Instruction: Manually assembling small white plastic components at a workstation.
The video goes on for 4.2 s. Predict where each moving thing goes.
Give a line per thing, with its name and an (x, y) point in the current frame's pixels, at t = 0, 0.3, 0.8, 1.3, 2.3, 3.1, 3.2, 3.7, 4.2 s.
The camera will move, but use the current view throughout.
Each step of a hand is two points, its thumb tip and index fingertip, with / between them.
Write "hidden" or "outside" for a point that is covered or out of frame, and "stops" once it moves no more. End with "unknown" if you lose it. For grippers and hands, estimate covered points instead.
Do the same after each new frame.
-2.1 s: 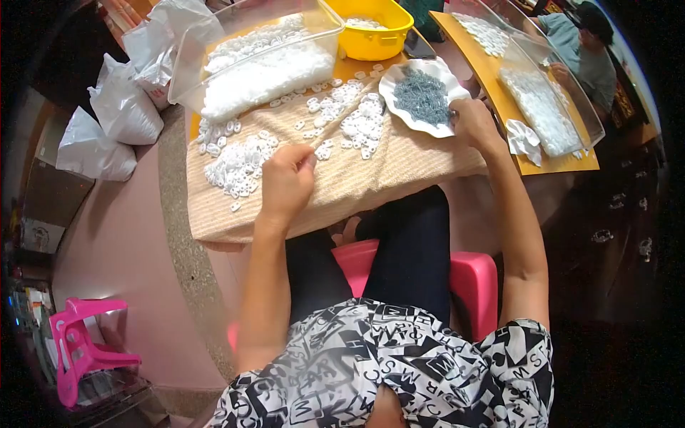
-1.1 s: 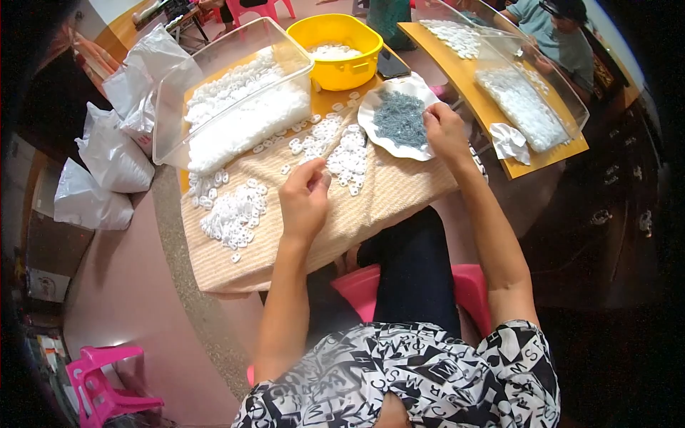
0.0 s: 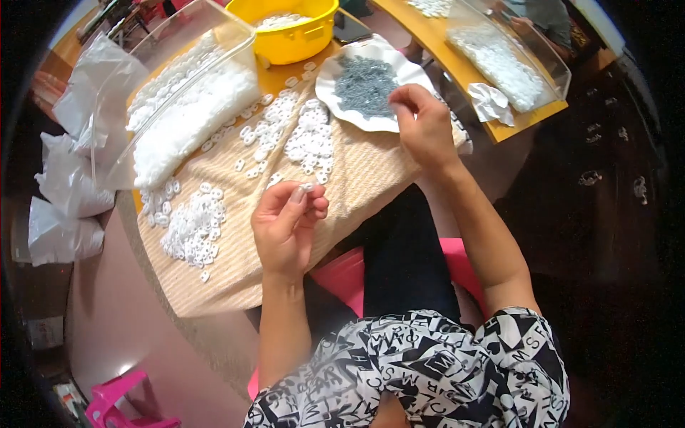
small white plastic two-hole insert: (307, 188) (302, 192) (292, 187) (295, 190) (305, 187) (301, 189) stops
right hand: (396, 102)/(394, 98) (418, 90)/(407, 81) (401, 73)/(395, 69) (401, 91)/(396, 83) (384, 114)/(379, 109) (388, 96)/(388, 98) (387, 95)/(386, 97) (377, 97)/(380, 98) (388, 96)/(390, 95)

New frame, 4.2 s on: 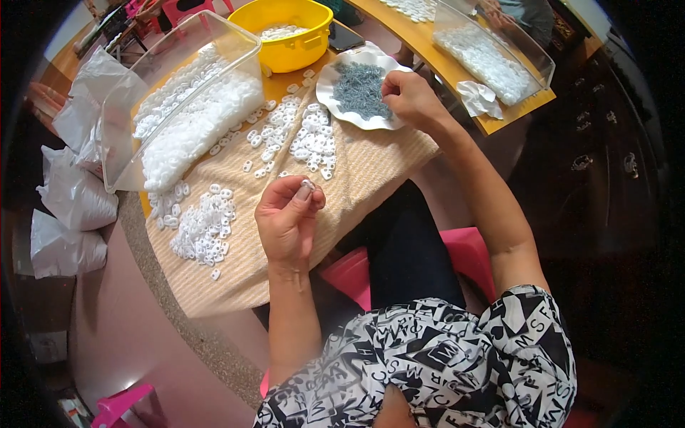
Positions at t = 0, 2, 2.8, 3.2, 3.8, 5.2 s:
small white plastic two-hole insert: (308, 184) (329, 192) (327, 184) (325, 186) (329, 187) (333, 190)
left hand: (305, 190)/(301, 178) (326, 192)/(324, 186) (322, 187)/(324, 179) (324, 190)/(322, 180) (331, 193)/(327, 180) (326, 191)/(327, 183)
right hand: (384, 97)/(385, 97) (335, 181)/(334, 185) (335, 178)/(330, 179) (336, 179)/(332, 176) (341, 184)/(336, 179) (338, 180)/(338, 180)

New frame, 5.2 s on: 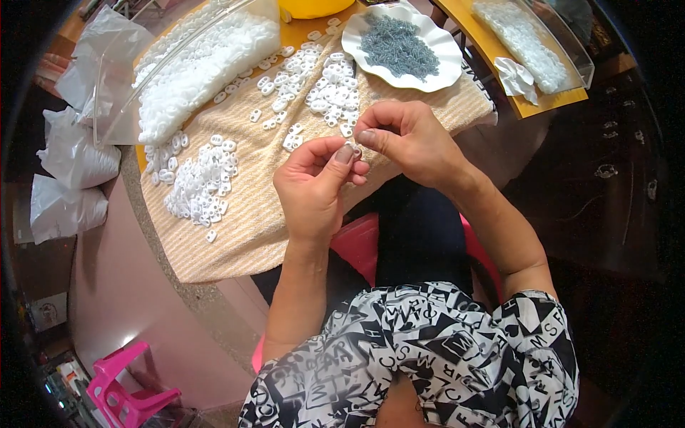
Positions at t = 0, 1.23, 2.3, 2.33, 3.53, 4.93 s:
small white plastic two-hole insert: (354, 149) (300, 134) (229, 142) (229, 141) (343, 143) (351, 148)
white oval plastic two-hole housing: hidden hidden hidden hidden (360, 146) (370, 127)
tiny grey metal spring: (354, 142) (301, 132) (229, 139) (229, 138) (347, 139) (352, 144)
left hand: (346, 149)/(347, 140) (296, 139)/(294, 131) (225, 148)/(221, 143) (226, 148)/(222, 144) (339, 149)/(341, 133) (347, 152)/(347, 136)
right hand: (361, 138)/(360, 139) (365, 120)/(356, 104) (352, 81)/(342, 74) (357, 69)/(349, 64) (366, 138)/(356, 135) (378, 124)/(367, 121)

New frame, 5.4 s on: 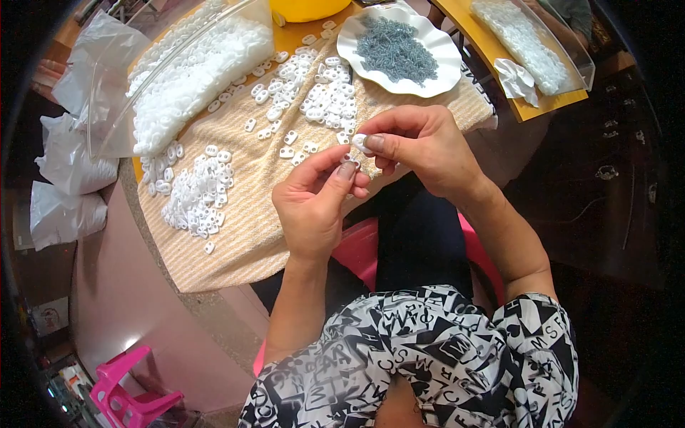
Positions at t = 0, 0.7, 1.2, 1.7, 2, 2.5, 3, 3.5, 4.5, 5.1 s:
small white plastic two-hole insert: (352, 164) (355, 172) (362, 183) (357, 179) (355, 177) (351, 174) (349, 169) (348, 171) (347, 156) (348, 174)
white oval plastic two-hole housing: (362, 142) (357, 160) (361, 176) (355, 174) (353, 171) (350, 167) (350, 161) (349, 163) (349, 150) (348, 166)
left hand: (347, 164)/(347, 147) (358, 174)/(348, 150) (369, 192)/(359, 164) (363, 183)/(354, 162) (355, 176)/(347, 158) (343, 179)/(343, 153) (336, 171)/(343, 150) (339, 175)/(341, 151) (346, 165)/(337, 153) (344, 184)/(333, 162)
right hand: (371, 142)/(360, 136) (364, 159)/(357, 154) (364, 171)/(363, 171) (360, 167)/(357, 169) (358, 168)/(355, 169) (359, 161)/(351, 162) (360, 161)/(348, 158) (361, 161)/(351, 158) (361, 153)/(356, 145) (354, 185)/(344, 158)

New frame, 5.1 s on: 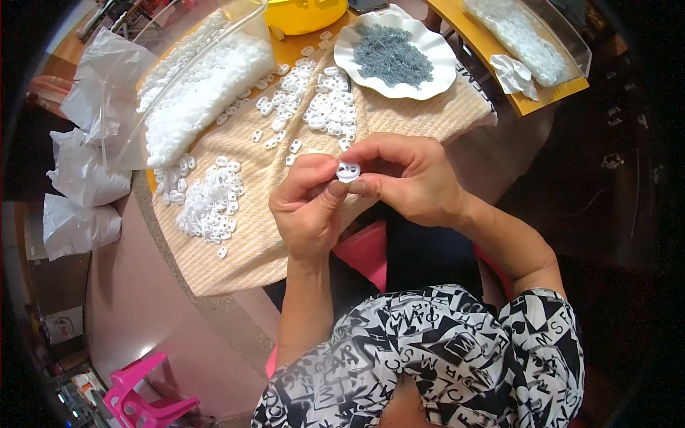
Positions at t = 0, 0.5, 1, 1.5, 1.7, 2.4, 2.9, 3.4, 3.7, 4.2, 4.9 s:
small white plastic two-hole insert: (348, 178) (348, 186) (341, 183) (341, 188) (341, 183) (342, 179) (343, 183) (344, 189) (341, 181) (343, 161) hidden
white oval plastic two-hole housing: (348, 170) (348, 181) (340, 177) (342, 182) (342, 175) (343, 173) (344, 177) (345, 182) (342, 175) (345, 154) hidden
left hand: (344, 187)/(333, 167) (346, 192)/(333, 177) (338, 190)/(328, 169) (337, 194)/(331, 177) (334, 193)/(331, 169) (333, 186)/(330, 162) (333, 183)/(333, 169) (333, 190)/(331, 174) (331, 183)/(333, 168) (331, 168)/(327, 149) (168, 180)/(164, 176)
right hand: (355, 188)/(344, 163) (360, 191)/(347, 172) (357, 184)/(338, 166) (359, 184)/(341, 172) (357, 177)/(340, 164) (356, 175)/(343, 162) (359, 179)/(344, 169) (356, 187)/(346, 180) (354, 177)/(344, 170) (358, 158)/(348, 148) (361, 148)/(352, 146)

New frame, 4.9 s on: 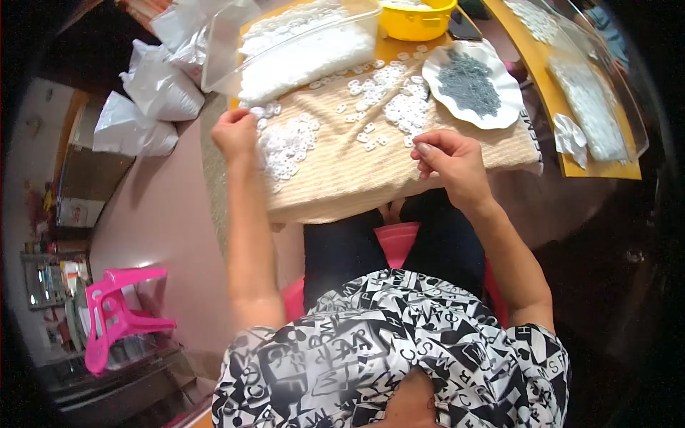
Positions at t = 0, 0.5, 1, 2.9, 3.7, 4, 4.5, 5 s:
small white plastic two-hole insert: hidden hidden hidden (402, 168) (408, 178) (409, 183) (386, 172) (314, 145)
tiny grey metal spring: hidden hidden hidden (410, 161) (410, 172) (410, 178) (359, 157) (315, 142)
left hand: (250, 116)/(248, 111) (281, 119)/(279, 115) (375, 144)/(383, 139) (394, 168)/(399, 158) (399, 179)/(402, 168) (403, 183)/(406, 175) (380, 168)/(380, 161) (311, 150)/(307, 141)
right hand: (420, 146)/(413, 142) (454, 123)/(451, 113) (490, 101)/(487, 93) (424, 158)/(419, 152) (417, 172)/(415, 175) (415, 175)/(415, 177) (412, 163)/(409, 155) (411, 109)/(407, 103)

